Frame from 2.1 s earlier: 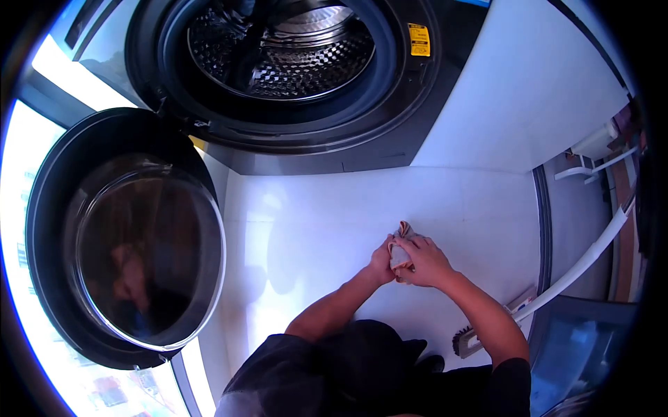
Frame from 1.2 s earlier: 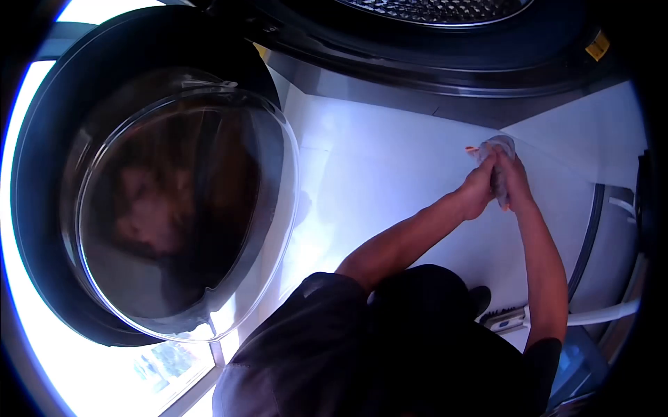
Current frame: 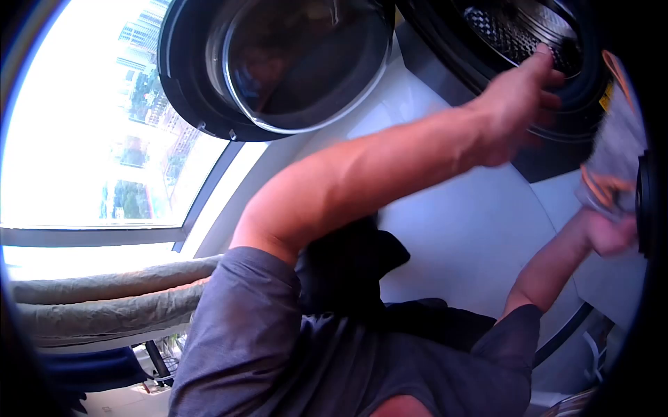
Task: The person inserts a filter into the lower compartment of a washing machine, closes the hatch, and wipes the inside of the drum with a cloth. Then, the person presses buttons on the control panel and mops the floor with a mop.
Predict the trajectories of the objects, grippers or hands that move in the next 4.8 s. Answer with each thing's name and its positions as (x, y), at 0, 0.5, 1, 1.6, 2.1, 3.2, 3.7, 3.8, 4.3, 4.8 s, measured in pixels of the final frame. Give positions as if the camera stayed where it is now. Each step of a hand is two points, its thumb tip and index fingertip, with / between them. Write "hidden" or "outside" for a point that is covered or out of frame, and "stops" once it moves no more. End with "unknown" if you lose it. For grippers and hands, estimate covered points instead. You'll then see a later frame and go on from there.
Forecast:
gray cloth with orange trim: (616, 151) (547, 128) (473, 67) (445, 113) (407, 131) (550, 311) (552, 294) (553, 294) (553, 297) (569, 287)
left hand: (544, 53)/(563, 89) (524, 94)/(545, 108) (483, 60)/(505, 72) (460, 40)/(523, 103) (445, 57)/(457, 149) (595, 235)/(590, 290) (594, 211)/(589, 274) (594, 210)/(589, 275) (586, 208)/(584, 266) (593, 203)/(590, 261)

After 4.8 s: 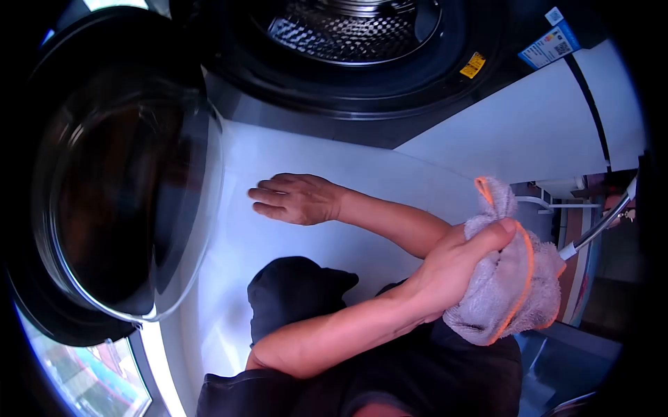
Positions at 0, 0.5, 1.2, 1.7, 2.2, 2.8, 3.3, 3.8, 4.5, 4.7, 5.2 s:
gray cloth with orange trim: (507, 273) (480, 233) (287, 135) (290, 132) (300, 138) (315, 145) (318, 138) (330, 136) (349, 151) (364, 159) (415, 172)
perforated steel washer drum: (350, 26) (350, 26) (350, 26) outside (355, 17) (360, 17) (354, 14) (348, 15) stops
left hand: (504, 218)/(511, 235) (445, 167)/(476, 191) (256, 118)/(299, 101) (266, 115)/(318, 101) (280, 122)/(326, 111) (289, 130)/(330, 118) (303, 133)/(342, 121) (314, 134)/(350, 122) (322, 140)/(355, 126) (328, 149)/(361, 131) (384, 151)/(415, 145)
right hand: (272, 206)/(258, 198) (361, 39)/(370, 39) (269, 24)/(269, 35) outside (387, 45)/(403, 38) (344, 54)/(352, 51) (319, 52)/(334, 51) (370, 55)/(380, 55) (353, 43)/(358, 45) (331, 54)/(340, 57) (354, 92)/(346, 78)

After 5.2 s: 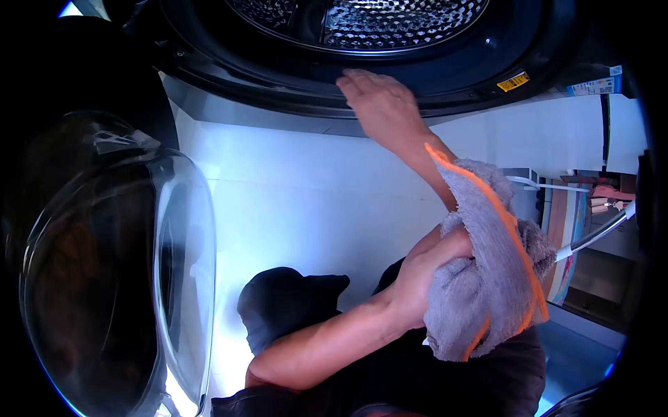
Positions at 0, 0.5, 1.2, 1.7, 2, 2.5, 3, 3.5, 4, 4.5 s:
gray cloth with orange trim: (488, 263) (488, 255) (452, 31) (426, 85) (366, 101) (274, 92) (390, 184) (380, 191) (372, 212) (370, 181)
left hand: (449, 227)/(486, 221) (454, 232)/(484, 222) (438, 4)/outside (426, 105)/(431, 78) (353, 104)/(371, 70) (263, 74)/(294, 47) (385, 169)/(384, 156) (303, 130)/(299, 126) (262, 79)/(232, 57) (275, 116)/(272, 106)
right hand: (360, 96)/(347, 77) (379, 99)/(370, 85) (441, 189)/(441, 178) (446, 220)/(446, 212) (448, 225)/(447, 218) (453, 232)/(451, 224) (438, 219)/(435, 194) (407, 201)/(403, 171) (391, 226)/(385, 194) (386, 191)/(383, 162)

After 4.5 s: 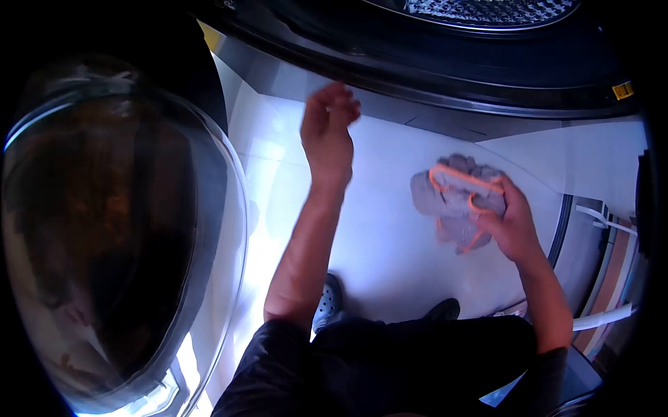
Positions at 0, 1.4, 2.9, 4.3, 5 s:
gray cloth with orange trim: (457, 198) (479, 124) hidden hidden outside
left hand: (344, 96)/(342, 84) (495, 154)/(485, 131) unknown
right hand: (474, 216)/(476, 176) (532, 292)/(536, 275) (525, 277)/(525, 262) (513, 276)/(507, 262) (503, 266)/(498, 255)

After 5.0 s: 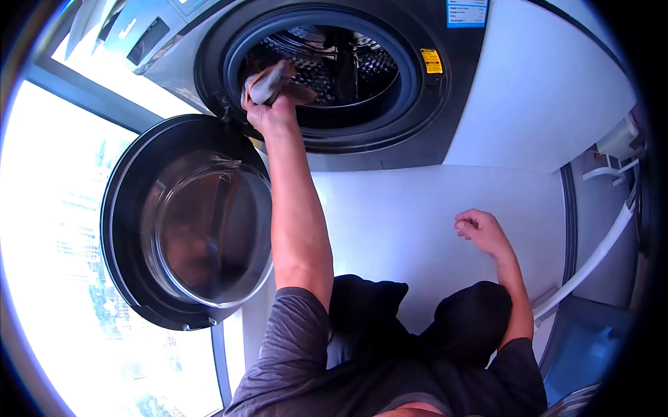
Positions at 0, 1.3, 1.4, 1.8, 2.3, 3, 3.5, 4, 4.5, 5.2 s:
gray cloth with orange trim: (273, 85) (435, 169) (450, 166) (464, 173) (459, 177) (285, 108) (356, 108) (310, 117) (279, 115) (320, 93)
left hand: (250, 82)/(254, 71) (413, 217)/(424, 191) (395, 183)/(395, 157) (341, 114)/(321, 121) (379, 111)/(376, 120) (341, 238)/(345, 217) (379, 194)/(392, 190) (328, 185)/(342, 184) (298, 180)/(310, 175) (318, 173)/(332, 171)
right hand: (459, 225)/(457, 221) (451, 166)/(433, 146) (465, 159)/(445, 141) (481, 167)/(469, 149) (476, 171)/(463, 154) (293, 115)/(290, 109) (368, 106)/(371, 101) (305, 110)/(310, 107) (286, 111)/(280, 103) (330, 83)/(327, 77)

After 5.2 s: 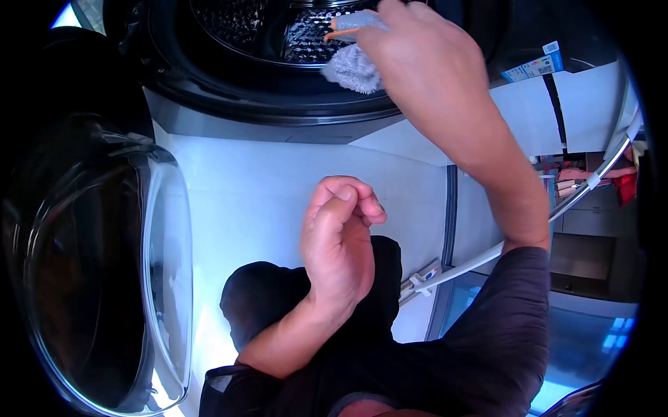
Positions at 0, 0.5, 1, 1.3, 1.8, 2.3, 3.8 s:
gray cloth with orange trim: (353, 57) (389, 137) (425, 159) (423, 217) (451, 235) (459, 229) hidden
left hand: (338, 191)/(361, 191) (342, 190)/(355, 177) (357, 202)/(339, 172) (420, 209)/(403, 185) (435, 204)/(442, 203) (467, 228)/(447, 223) unknown
right hand: (390, 58)/(380, 44) (423, 130)/(394, 112) (471, 150)/(433, 119) (440, 222)/(423, 181) (458, 257)/(483, 202) (467, 243)/(470, 218) unknown

